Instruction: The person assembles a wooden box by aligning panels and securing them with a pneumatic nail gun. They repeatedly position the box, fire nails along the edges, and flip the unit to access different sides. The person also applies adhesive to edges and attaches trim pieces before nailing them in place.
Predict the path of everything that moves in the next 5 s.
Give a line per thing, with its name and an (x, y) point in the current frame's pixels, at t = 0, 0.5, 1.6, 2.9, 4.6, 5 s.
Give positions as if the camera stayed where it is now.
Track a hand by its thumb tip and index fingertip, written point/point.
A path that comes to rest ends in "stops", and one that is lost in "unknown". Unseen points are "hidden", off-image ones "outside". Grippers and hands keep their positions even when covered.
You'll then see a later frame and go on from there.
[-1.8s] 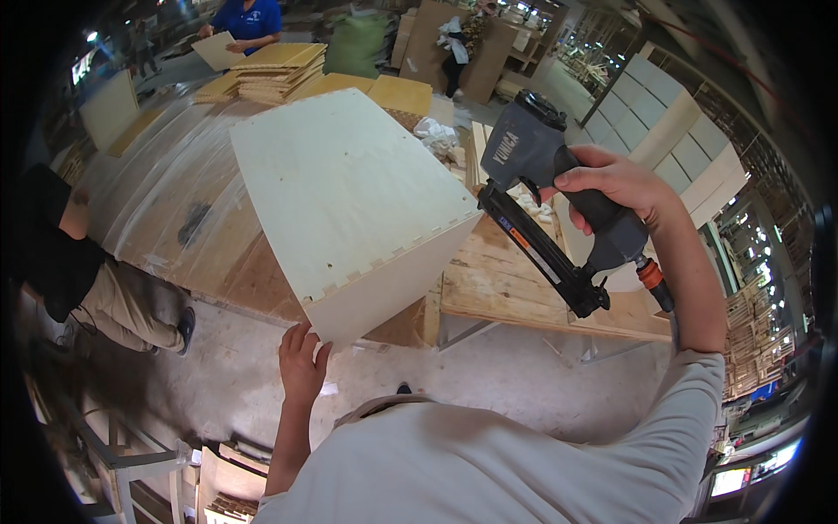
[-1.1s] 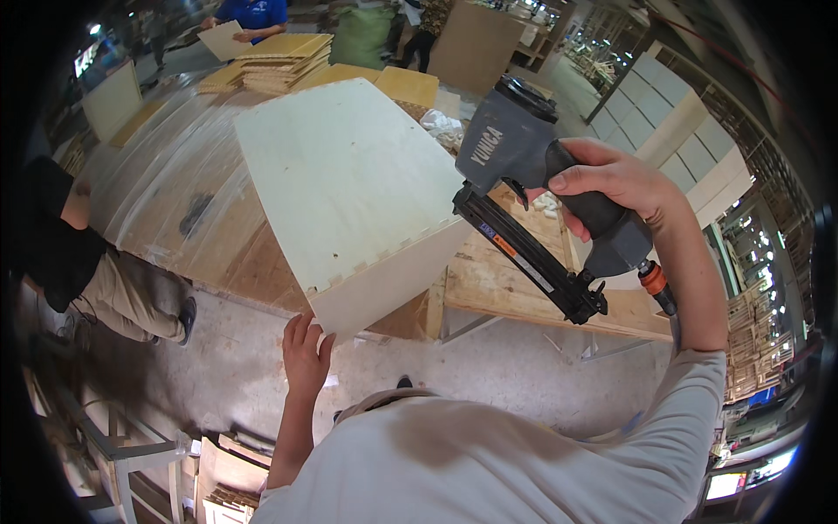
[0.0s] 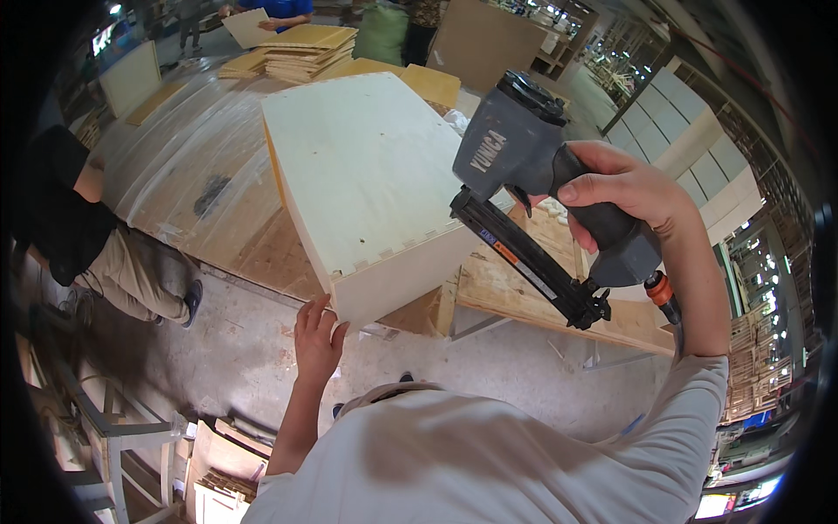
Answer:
pale wooden drawer box: (375, 194) (375, 193) (375, 195) (307, 218) (370, 191) (369, 192)
gray pneumatic nail gun: (541, 194) (524, 197) (591, 217) (548, 262) (580, 207) (563, 187)
left hand: (344, 326)/(335, 319) (347, 325)/(340, 315) (288, 275)/(286, 266) (151, 251)/(157, 256) (336, 301)/(320, 286) (343, 302)/(333, 292)
right hand: (561, 193)/(545, 189) (544, 201)/(529, 201) (607, 231)/(587, 198) (399, 289)/(405, 230) (584, 209)/(577, 189) (568, 154)/(561, 150)

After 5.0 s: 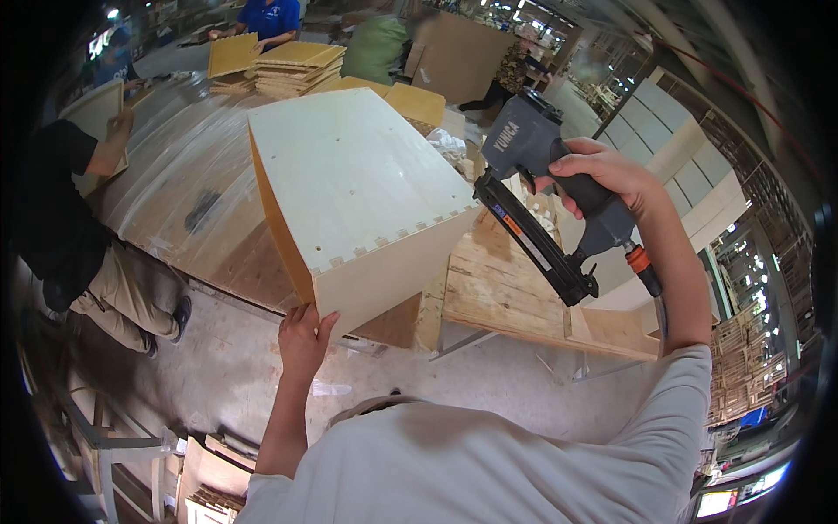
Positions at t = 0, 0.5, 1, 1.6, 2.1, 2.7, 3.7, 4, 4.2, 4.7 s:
gray pneumatic nail gun: (550, 196) (551, 196) (524, 193) (514, 188) (482, 189) (504, 219) (533, 314) (529, 296) (541, 288) (534, 285)
left hand: (335, 315)/(324, 306) (335, 316)/(324, 311) (336, 314)/(325, 308) (343, 312)/(329, 308) (349, 310)/(332, 304) (359, 363)/(347, 360) (482, 357)/(477, 342) (481, 337)/(477, 334) (495, 344)/(488, 337) (510, 341)/(502, 324)
right hand: (555, 165)/(547, 163) (549, 172)/(544, 171) (531, 175)/(521, 178) (517, 175)/(505, 179) (496, 173)/(479, 181) (527, 220)/(509, 205) (536, 310)/(526, 311) (525, 291)/(516, 294) (533, 282)/(524, 283) (519, 274)/(510, 279)

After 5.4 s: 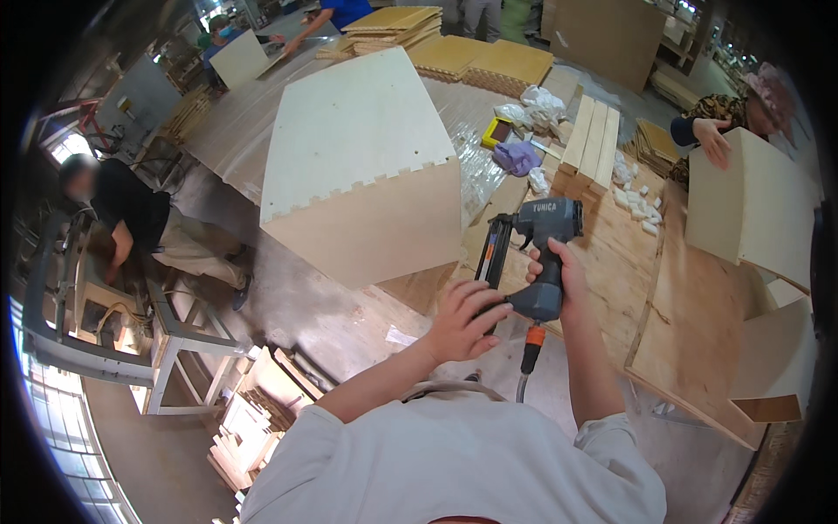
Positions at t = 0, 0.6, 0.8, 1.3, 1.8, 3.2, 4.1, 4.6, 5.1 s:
pale wooden drawer box: (364, 174) (364, 174) (381, 158) (350, 116) (378, 110) (355, 178) (343, 178) stops
gray pneumatic nail gun: (534, 255) (567, 271) (570, 279) (568, 277) (573, 301) (574, 284) (426, 150) (378, 144) (316, 171)
left hand: (499, 342)/(506, 306) (336, 289)/(319, 281) (358, 276)/(362, 269) (267, 136)/(288, 140) (322, 154)/(344, 145) (380, 281)/(384, 259) (329, 275)/(332, 259) stops
right hand: (552, 238)/(541, 247) (560, 257)/(565, 259) (566, 265)/(572, 266) (556, 262)/(565, 260) (577, 275)/(582, 284) (569, 273)/(577, 266) (404, 113)/(434, 111) (359, 113)/(390, 111) (297, 155)/(330, 154)

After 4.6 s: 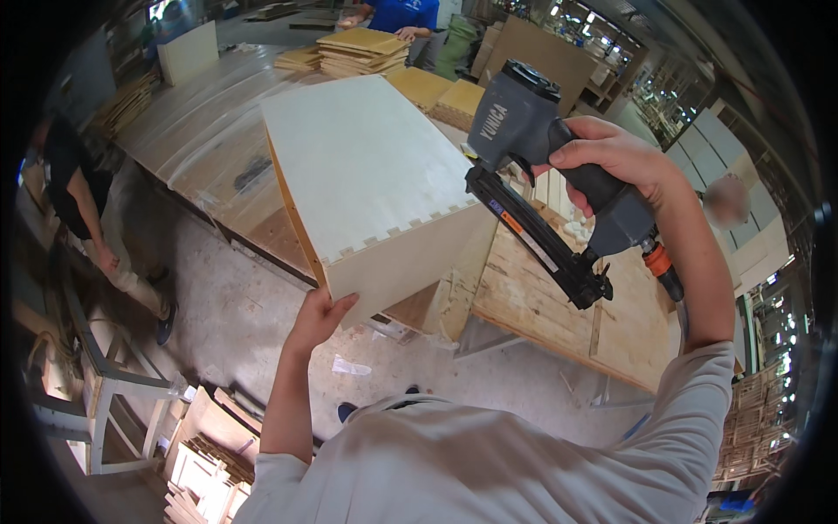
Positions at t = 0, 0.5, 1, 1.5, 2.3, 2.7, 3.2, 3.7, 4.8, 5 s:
pale wooden drawer box: (376, 196) (365, 194) (339, 198) (348, 197) (331, 195) (353, 166) (392, 149) (360, 177) (392, 203) (395, 202)
gray pneumatic nail gun: (547, 181) (505, 188) (429, 193) (478, 187) (553, 303) (545, 297) (549, 300) (545, 294) (612, 223) (596, 204)
left hand: (354, 297)/(358, 284) (354, 296)/(353, 287) (357, 293)/(352, 282) (304, 273)/(330, 261) (290, 198)/(297, 180) (397, 91)/(397, 90) (243, 138)/(268, 145) (233, 161)/(254, 157) (359, 311)/(351, 300) (363, 310)/(352, 301)
right hand: (556, 157)/(549, 157) (510, 170)/(506, 176) (437, 184)/(436, 185) (496, 200)/(475, 178) (551, 295)/(554, 295) (545, 290)/(549, 288) (551, 289)/(555, 289) (543, 282)/(546, 282) (625, 205)/(614, 195) (605, 178)/(596, 175)

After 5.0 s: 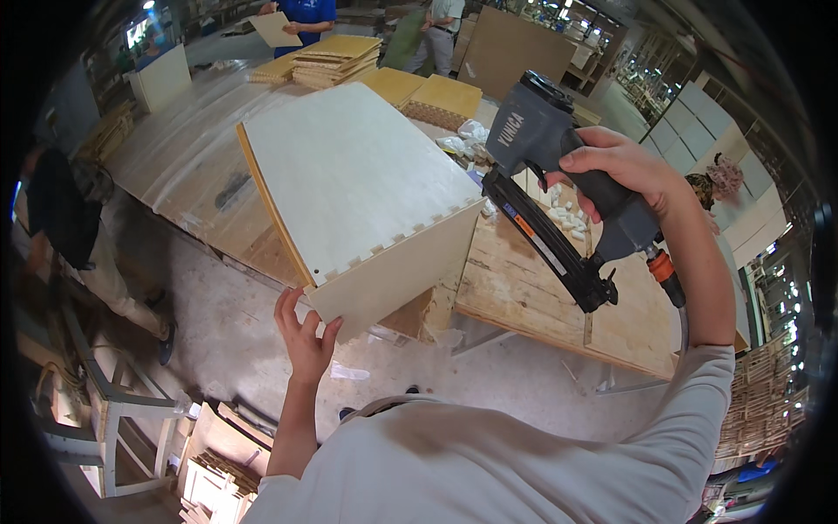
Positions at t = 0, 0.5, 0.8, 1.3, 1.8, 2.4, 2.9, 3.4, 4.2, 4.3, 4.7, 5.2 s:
pale wooden drawer box: (363, 207) (361, 207) (358, 207) (358, 205) (355, 203) (339, 209) (347, 208) (376, 195) (362, 200) (371, 204) (356, 203) (340, 205)
gray pneumatic nail gun: (560, 190) (549, 190) (544, 189) (511, 200) (475, 202) (406, 219) (453, 221) (569, 267) (539, 304) stops
left hand: (339, 318)/(326, 310) (339, 319)/(326, 311) (338, 318)/(325, 313) (343, 317)/(327, 313) (346, 314)/(328, 312) (353, 313)/(333, 313) (346, 315)/(331, 312) (331, 333)/(322, 332) (259, 205)/(256, 205) (263, 188)/(265, 188) (250, 191)/(250, 197) (232, 218)/(220, 242)
right hand: (566, 160)/(559, 158) (549, 159)/(549, 160) (547, 163)/(543, 161) (516, 175)/(515, 180) (487, 182)/(487, 189) (428, 204)/(440, 203) (477, 223)/(465, 205) (567, 271)/(571, 263) (467, 263)/(465, 250) (466, 268)/(454, 260) (474, 232)/(455, 229) (431, 211)/(418, 220)

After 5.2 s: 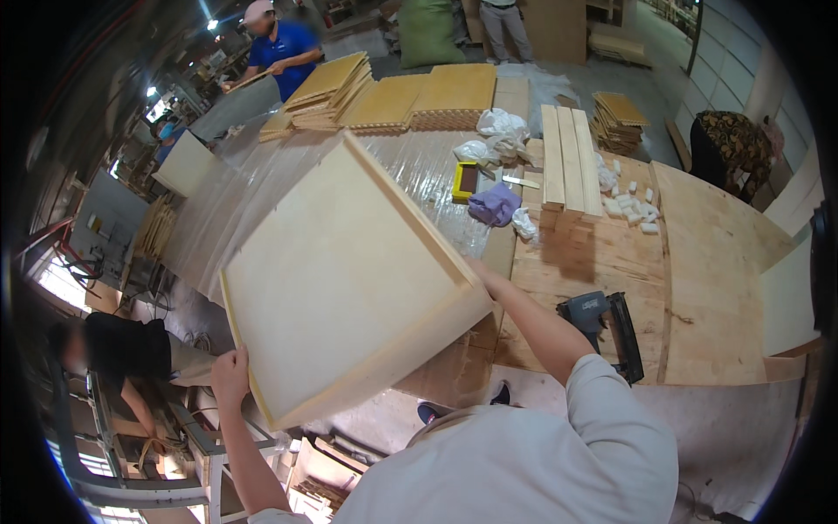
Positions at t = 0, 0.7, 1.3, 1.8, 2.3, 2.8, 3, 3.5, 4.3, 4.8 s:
pale wooden drawer box: (351, 282) (365, 291) (380, 282) (380, 282) (385, 269) (389, 269) (390, 268) (388, 277) (386, 285) (384, 285)
small white glue bag: (524, 224) (502, 242) (544, 209) (354, 279) (291, 388) (298, 398) (310, 392) (380, 341) (469, 239) (489, 207)
left hand: (242, 344)/(245, 359) (260, 344)/(263, 356) (280, 361)/(280, 364) (331, 403)/(316, 392) (353, 399)/(304, 381) (361, 400)/(306, 378) (360, 400)/(307, 378) (351, 404)/(304, 381) (340, 411)/(297, 387) (337, 412)/(299, 387)
right hand: (453, 257)/(446, 265) (511, 241)/(515, 232) (547, 210)/(538, 193) (365, 254)/(354, 239) (300, 376)/(299, 366) (307, 389)/(311, 379) (317, 382)/(322, 374) (380, 326)/(389, 318) (468, 240)/(481, 230) (497, 210)/(504, 197)

